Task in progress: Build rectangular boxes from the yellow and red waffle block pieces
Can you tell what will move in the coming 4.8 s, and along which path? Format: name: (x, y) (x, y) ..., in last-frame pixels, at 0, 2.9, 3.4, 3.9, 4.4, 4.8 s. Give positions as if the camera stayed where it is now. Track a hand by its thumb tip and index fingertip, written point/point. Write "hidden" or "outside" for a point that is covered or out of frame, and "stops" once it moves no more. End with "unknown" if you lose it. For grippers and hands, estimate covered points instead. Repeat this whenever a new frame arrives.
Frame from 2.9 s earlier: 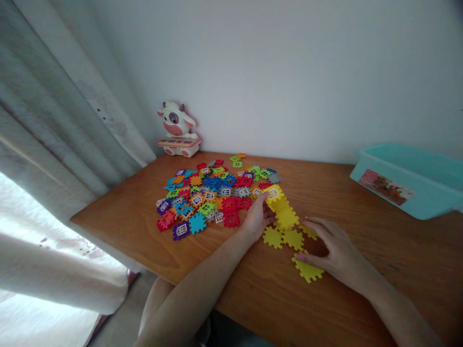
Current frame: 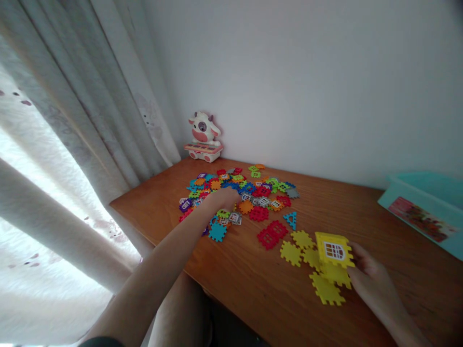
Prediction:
yellow waffle block box assembly with window: (333, 254) (314, 228) (314, 225) (308, 228) (307, 228) (313, 230)
yellow square waffle piece: hidden hidden (339, 249) (356, 245) (355, 244) (350, 242)
right hand: (338, 260)/(339, 249) (321, 254)/(318, 237) (330, 248)/(325, 251) (356, 240)/(356, 241) (351, 241)/(350, 238) (347, 243)/(352, 233)

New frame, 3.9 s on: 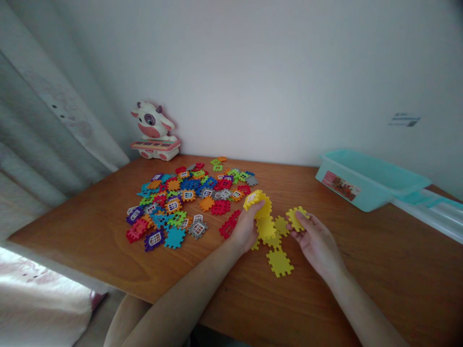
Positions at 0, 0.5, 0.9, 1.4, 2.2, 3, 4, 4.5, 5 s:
yellow waffle block box assembly with window: (260, 212) (260, 212) (265, 213) (264, 200) (266, 207) (272, 214) (274, 222) (272, 219) (282, 221)
yellow square waffle piece: (297, 218) (296, 218) (293, 217) (306, 211) (300, 214) (294, 221) (294, 222) (293, 222) (300, 220)
left hand: (266, 202)/(267, 200) (248, 196)/(262, 199) (251, 198)/(264, 198) (253, 195)/(256, 194) (277, 227)/(267, 205) (285, 233)/(274, 211) (286, 242)/(277, 215) (286, 239)/(276, 218) (284, 233)/(283, 217)
right hand: (296, 214)/(298, 214) (293, 216)/(293, 213) (290, 219)/(295, 208) (299, 214)/(303, 209) (297, 215)/(304, 206) (286, 218)/(285, 220) (286, 220)/(282, 225) (284, 219)/(283, 227) (289, 218)/(285, 220)

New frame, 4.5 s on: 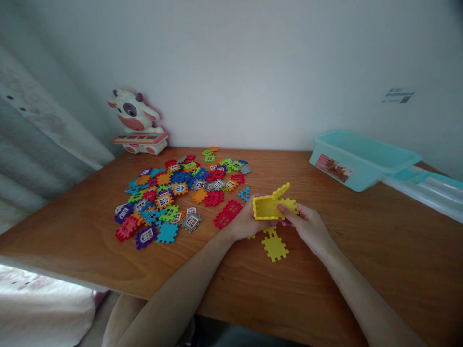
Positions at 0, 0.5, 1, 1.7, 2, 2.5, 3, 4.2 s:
yellow waffle block box assembly with window: (267, 206) (276, 207) (271, 217) (272, 220) (272, 221) (273, 221) (276, 218) (268, 200)
left hand: (281, 224)/(270, 204) (279, 219)/(277, 203) (273, 211)/(276, 211) (272, 211)/(273, 216) (271, 211)/(272, 216) (274, 213)/(278, 213) (277, 218)/(280, 206) (270, 214)/(271, 192)
right hand: (278, 205)/(277, 213) (283, 204)/(280, 205) (275, 209)/(275, 213) (276, 210)/(276, 214) (275, 210)/(275, 214) (273, 212)/(274, 213) (280, 211)/(279, 212) (298, 199)/(291, 188)

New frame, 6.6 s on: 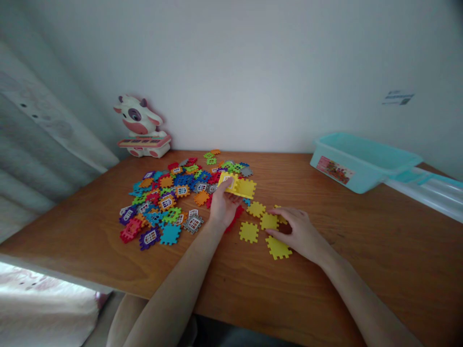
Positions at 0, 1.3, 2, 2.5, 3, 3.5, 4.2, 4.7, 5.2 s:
yellow waffle block box assembly with window: (236, 186) (246, 199) (247, 200) (252, 205) (260, 219) (260, 223) (263, 225) (263, 228) (263, 230)
yellow square waffle piece: (269, 222) (291, 207) (293, 206) (293, 201) (276, 203) (279, 213) (281, 213) (280, 217) (276, 220)
yellow square waffle piece: (281, 215) (297, 214) (299, 208) stops
left hand: (234, 178)/(235, 179) (239, 181)/(249, 183) (240, 183)/(251, 185) (248, 186)/(260, 189) (259, 195)/(271, 199) (265, 199)/(273, 203) (264, 199)/(272, 204) (264, 201)/(271, 203) (262, 202)/(269, 208)
right hand: (267, 229)/(266, 214) (287, 211)/(288, 201) (291, 210)/(293, 204) (290, 207)/(292, 199) (281, 216)/(277, 199) (271, 220)/(273, 208) (276, 223)/(277, 200) (274, 228)/(277, 202) (270, 233)/(272, 205)

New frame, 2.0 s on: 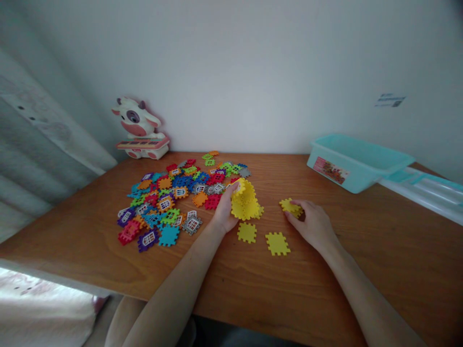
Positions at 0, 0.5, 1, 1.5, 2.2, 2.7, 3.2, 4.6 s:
yellow waffle block box assembly with window: (245, 200) (250, 205) (258, 219) (258, 224) (260, 226) (261, 228) (261, 230) (271, 211)
yellow square waffle piece: (290, 206) (289, 202) (273, 204) (275, 213) (274, 214) (274, 218) (270, 220) hidden
left hand: (238, 184)/(249, 186) (246, 187)/(258, 190) (256, 196)/(268, 200) (262, 200)/(271, 204) (262, 200)/(269, 204) (261, 202)/(268, 204) (259, 203)/(266, 209) (272, 210)/(270, 194)
right hand: (288, 211)/(290, 204) (287, 207)/(289, 200) (278, 217)/(274, 200) (269, 220)/(271, 209) (273, 223)/(274, 201) (271, 228)/(274, 203) (267, 233)/(269, 206) (280, 218)/(279, 197)

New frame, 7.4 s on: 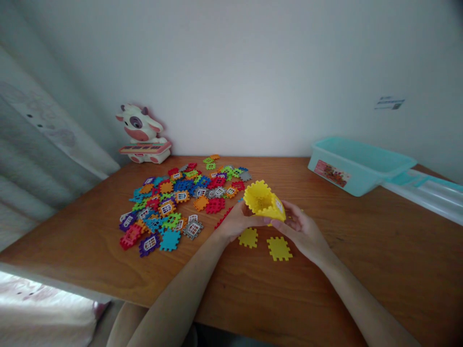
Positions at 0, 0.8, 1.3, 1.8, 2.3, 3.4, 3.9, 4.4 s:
yellow waffle block box assembly with window: (263, 201) (272, 210) (274, 202) (282, 200) (277, 203) (279, 206) (276, 206) (281, 199)
yellow square waffle piece: hidden hidden hidden (258, 216) (255, 215) (253, 203) (259, 204) (255, 214)
left hand: (273, 223)/(269, 205) (273, 219)/(274, 209) (266, 206)/(260, 198) (263, 222)/(262, 213) (258, 223)/(260, 204) (257, 200)/(254, 198) (264, 203)/(263, 203) (258, 206)/(262, 203)
right hand: (273, 220)/(273, 201) (277, 227)/(271, 211) (277, 213)/(283, 205) (277, 214)/(291, 204) (278, 214)/(287, 202) (274, 218)/(288, 204) (273, 222)/(285, 206) (287, 207)/(290, 207)

